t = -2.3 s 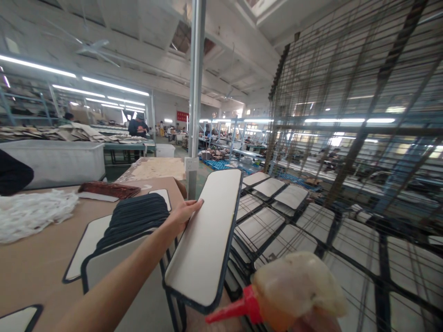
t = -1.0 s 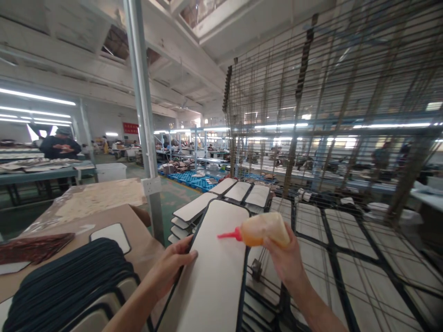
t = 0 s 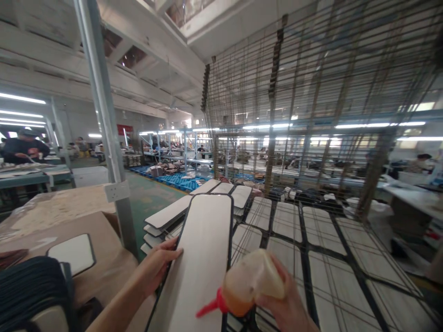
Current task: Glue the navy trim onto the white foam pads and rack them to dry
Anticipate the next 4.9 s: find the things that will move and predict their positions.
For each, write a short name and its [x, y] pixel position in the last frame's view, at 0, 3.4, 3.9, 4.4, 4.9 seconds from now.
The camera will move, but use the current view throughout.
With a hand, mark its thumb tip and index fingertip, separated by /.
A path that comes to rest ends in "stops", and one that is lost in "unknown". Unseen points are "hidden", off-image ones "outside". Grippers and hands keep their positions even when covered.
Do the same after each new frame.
glue bottle with red nozzle: [249, 281] hidden [122, 256] [135, 247] [153, 264]
white foam pad with navy trim: [199, 258] hidden hidden [211, 224] [211, 224]
left hand: [189, 250]/[191, 234] outside outside unknown

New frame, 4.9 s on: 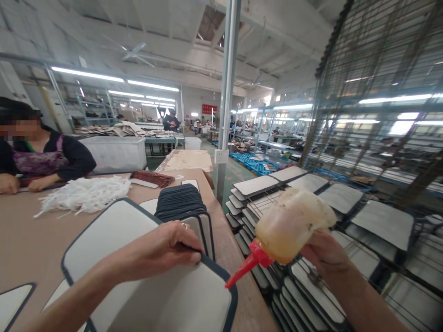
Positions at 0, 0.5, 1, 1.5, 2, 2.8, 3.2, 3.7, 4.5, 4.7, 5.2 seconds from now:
glue bottle with red nozzle: [291, 226] [291, 228] [294, 226] [296, 231] [296, 241] [298, 251] [301, 243] [298, 238] [294, 226] [294, 223] [294, 230]
white foam pad with navy trim: [149, 286] [145, 278] [141, 271] [144, 272] [146, 279] [146, 281] [148, 274] [169, 261] [170, 263] stops
right hand: [290, 231]/[292, 215] [289, 234]/[289, 203] [291, 234]/[296, 215] [295, 242]/[298, 217] [297, 250]/[302, 215] [294, 260]/[301, 223] [298, 254]/[304, 220] [300, 247]/[307, 219] [295, 233]/[302, 208] [296, 229]/[303, 205] [294, 237]/[307, 212]

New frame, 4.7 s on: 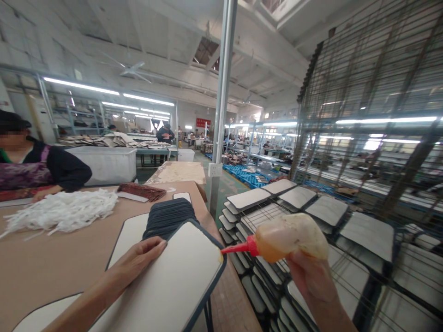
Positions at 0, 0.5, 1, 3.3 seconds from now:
glue bottle with red nozzle: [287, 238] [288, 245] [289, 246] [322, 287]
white foam pad with navy trim: [165, 288] [165, 289] [178, 281] hidden
left hand: [172, 245]/[163, 256] [170, 244]/[163, 255] [180, 240]/[174, 250] unknown
right hand: [290, 245]/[295, 220] [289, 252]/[298, 227] [291, 255]/[300, 231] [320, 300]/[324, 260]

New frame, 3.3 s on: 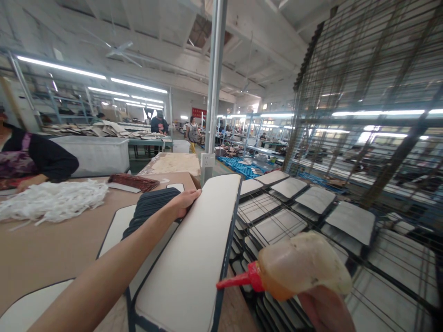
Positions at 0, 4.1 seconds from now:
glue bottle with red nozzle: [299, 267] [294, 227]
right hand: [295, 279]/[304, 243] [300, 235]/[301, 215]

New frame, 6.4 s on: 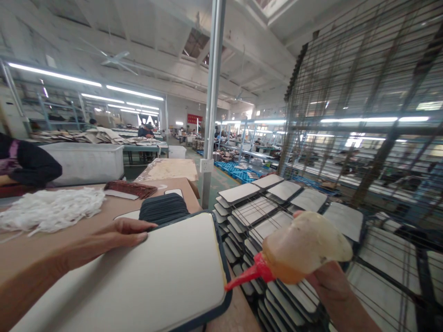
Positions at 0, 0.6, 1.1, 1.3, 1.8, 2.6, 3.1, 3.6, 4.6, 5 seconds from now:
glue bottle with red nozzle: [301, 248] [287, 239] [279, 235] [275, 236] [272, 251] [279, 279] [289, 308] [297, 330] [325, 250] [369, 273]
white foam pad with navy trim: [138, 281] [159, 257] [166, 250] [166, 250] [169, 253] [171, 255] [187, 245] [195, 238] [234, 247] [269, 251]
left hand: [153, 235]/[162, 228] [145, 232]/[149, 227] [148, 235]/[152, 232] [149, 235]/[156, 230] [157, 231]/[167, 224] [174, 213]/[180, 209] [184, 203]/[190, 201] [191, 199]/[199, 197] [234, 216]/[238, 215] [258, 241]/[265, 217]
right hand: [295, 252]/[301, 226] [283, 244]/[298, 226] [273, 239]/[290, 222] [273, 241]/[287, 225] [270, 255]/[283, 232] [276, 284]/[297, 250] [285, 319]/[301, 267] [300, 325]/[315, 291] [328, 257]/[349, 242] [371, 286]/[388, 272]

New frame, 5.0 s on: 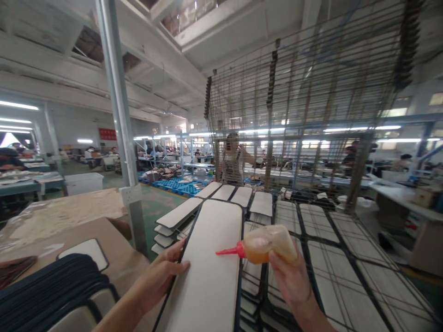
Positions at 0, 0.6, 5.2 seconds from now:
glue bottle with red nozzle: [267, 245] [285, 243] hidden
white foam pad with navy trim: [206, 267] [236, 254] [293, 207]
left hand: [193, 265]/[200, 233] [225, 252]/[221, 226] [289, 214]/[288, 216]
right hand: [268, 255]/[275, 238] [290, 248]/[291, 227] unknown

